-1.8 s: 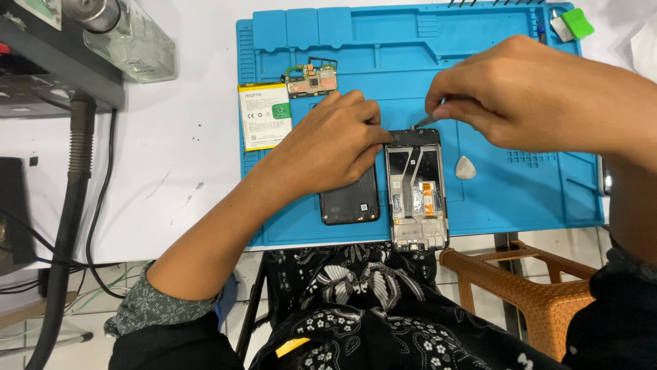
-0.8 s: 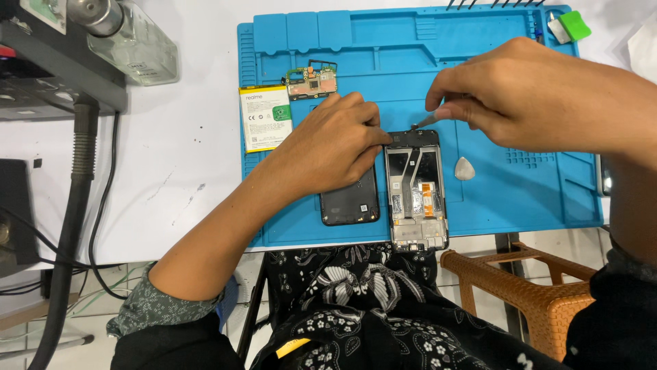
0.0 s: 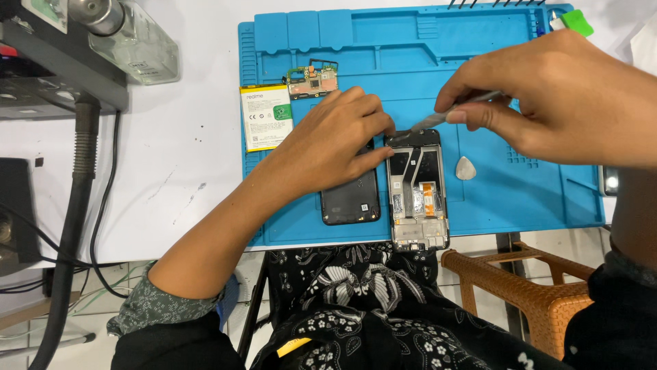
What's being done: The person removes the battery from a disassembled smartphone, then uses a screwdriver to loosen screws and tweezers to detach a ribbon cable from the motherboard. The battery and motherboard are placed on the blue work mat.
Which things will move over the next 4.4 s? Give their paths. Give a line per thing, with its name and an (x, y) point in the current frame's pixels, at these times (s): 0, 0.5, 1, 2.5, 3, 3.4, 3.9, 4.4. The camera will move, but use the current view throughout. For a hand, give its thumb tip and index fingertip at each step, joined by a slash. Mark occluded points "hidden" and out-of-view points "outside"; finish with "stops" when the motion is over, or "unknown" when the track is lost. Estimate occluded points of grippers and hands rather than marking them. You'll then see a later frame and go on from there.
silver precision screwdriver: (464, 107) (452, 111) (442, 113) (423, 124) (415, 130) (423, 123) (416, 130) (440, 118)
left hand: (392, 155)/(389, 135) (381, 148)/(358, 160) (364, 132)/(387, 129) (361, 133)/(390, 129) stops
right hand: (459, 117)/(443, 109) (440, 126)/(433, 126) (435, 125)/(424, 124) (430, 129)/(410, 132) (421, 127)/(416, 129) (430, 131)/(409, 131) (428, 125)/(423, 129) (427, 136)/(416, 120)

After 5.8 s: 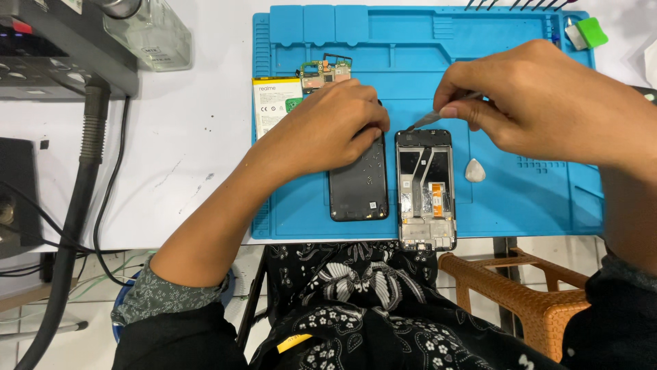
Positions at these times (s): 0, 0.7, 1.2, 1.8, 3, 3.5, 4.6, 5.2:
silver precision screwdriver: (456, 105) (427, 117) (443, 99) (438, 102) (448, 102) (434, 114) (480, 102) (483, 106)
left hand: (377, 131)/(381, 136) (375, 135)/(390, 136) (370, 126)/(387, 127) (371, 126)/(388, 125) (374, 129)/(389, 131) (374, 129)/(389, 133) (392, 144)/(375, 151) (394, 145)/(395, 131)
right hand: (453, 114)/(442, 111) (435, 105)/(445, 113) (428, 119)/(425, 106) (439, 112)/(427, 114) (448, 113)/(421, 107) (445, 111)/(429, 105) (482, 103)/(465, 98) (492, 117)/(494, 104)

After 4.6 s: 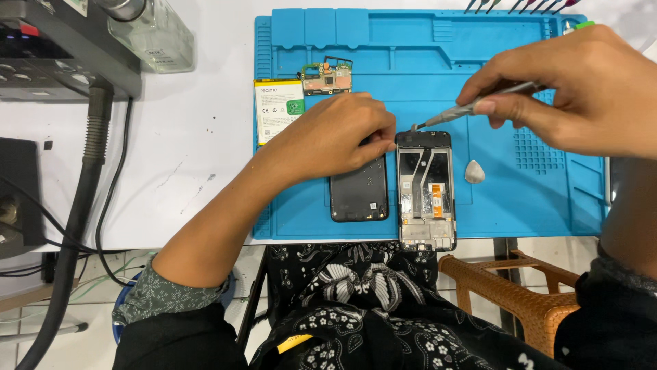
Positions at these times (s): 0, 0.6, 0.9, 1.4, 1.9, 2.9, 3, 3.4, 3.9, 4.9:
silver precision screwdriver: (478, 105) (481, 109) (463, 108) (454, 101) stops
left hand: (392, 147)/(375, 154) (394, 147)/(394, 134) (407, 161)/(413, 130) (407, 169)/(408, 132) stops
right hand: (480, 106)/(463, 101) (491, 120)/(492, 107) (457, 136)/(462, 127) (432, 139)/(442, 141) (437, 138)/(455, 153) (438, 149)/(440, 138) (437, 148)/(438, 138) (437, 149)/(443, 138) (458, 140)/(456, 156) (441, 132)/(453, 154)

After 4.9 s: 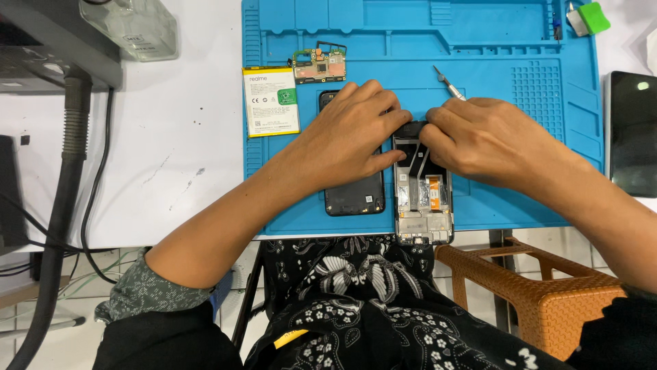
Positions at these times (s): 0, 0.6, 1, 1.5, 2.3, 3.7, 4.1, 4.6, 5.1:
small black speaker cover: (412, 129) (381, 110) (351, 115) hidden hidden hidden hidden hidden hidden
left hand: (404, 160)/(402, 123) (341, 46)/(364, 41) (340, 60)/(359, 55) (383, 101)/(386, 90) (404, 165)/(402, 116) stops
right hand: (440, 120)/(451, 144) (402, 106)/(399, 105) (361, 111)/(358, 112) (464, 60)/(464, 60) (436, 143)/(432, 141) (431, 137)/(430, 136) (429, 138)/(431, 136) (445, 148)/(429, 134) (449, 141)/(433, 134)

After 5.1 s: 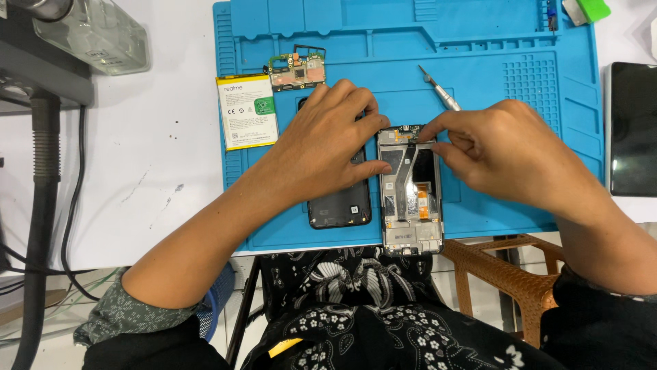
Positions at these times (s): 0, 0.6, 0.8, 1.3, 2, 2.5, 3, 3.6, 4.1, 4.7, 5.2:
dark blue tweezers: hidden outside outside outside (533, 92) (498, 126) (495, 125) (495, 126) (487, 143) (494, 132) (495, 142)
left hand: (389, 172)/(385, 123) (389, 173)/(388, 124) (392, 173)/(388, 124) (391, 173)/(390, 123) (389, 174)/(385, 124) (387, 172)/(383, 126) (387, 172)/(383, 126) (385, 173)/(384, 126) (386, 174)/(384, 126) (387, 171)/(389, 126) (417, 134)/(409, 139)
right hand: (438, 146)/(421, 139) (467, 53)/(464, 27) outside outside (469, 117)/(471, 109) (451, 139)/(457, 130) (450, 140)/(455, 129) (450, 141)/(455, 131) (447, 146)/(448, 137) (452, 138)/(457, 136) (451, 143)/(453, 140)

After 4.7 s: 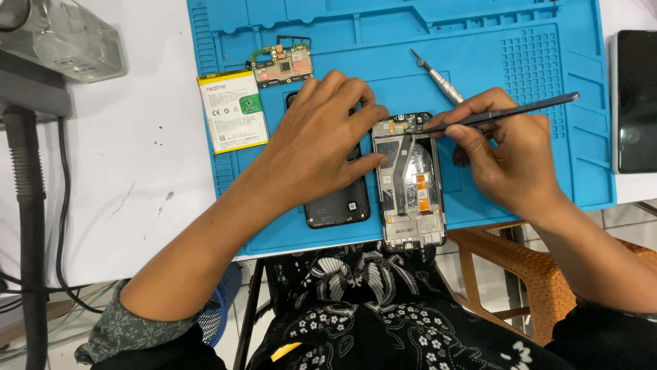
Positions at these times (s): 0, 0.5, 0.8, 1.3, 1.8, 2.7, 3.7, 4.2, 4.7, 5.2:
dark blue tweezers: (495, 115) (495, 126) (495, 117) (497, 105) (498, 106) (500, 106) (483, 139) (495, 150) (634, 48) (617, 67)
thin black ribbon strip: hidden hidden hidden hidden hidden hidden (399, 149) (385, 173) (512, 67) (503, 73)
left hand: (383, 162)/(383, 115) (413, 121)/(405, 126) (411, 119)/(402, 128) (414, 117)/(403, 128) (414, 116)/(400, 128) (413, 118)/(403, 126) (384, 181)/(385, 121) (385, 181)/(383, 122) (419, 148)/(417, 103) (460, 74)/(478, 59)
right hand: (450, 123)/(455, 121) (449, 129)/(451, 126) (450, 124)/(447, 131) (450, 118)/(440, 133) (448, 122)/(452, 119) (453, 120)/(454, 119) (438, 152)/(438, 141) (448, 170)/(446, 162) (583, 43)/(590, 60) (558, 60)/(567, 78)

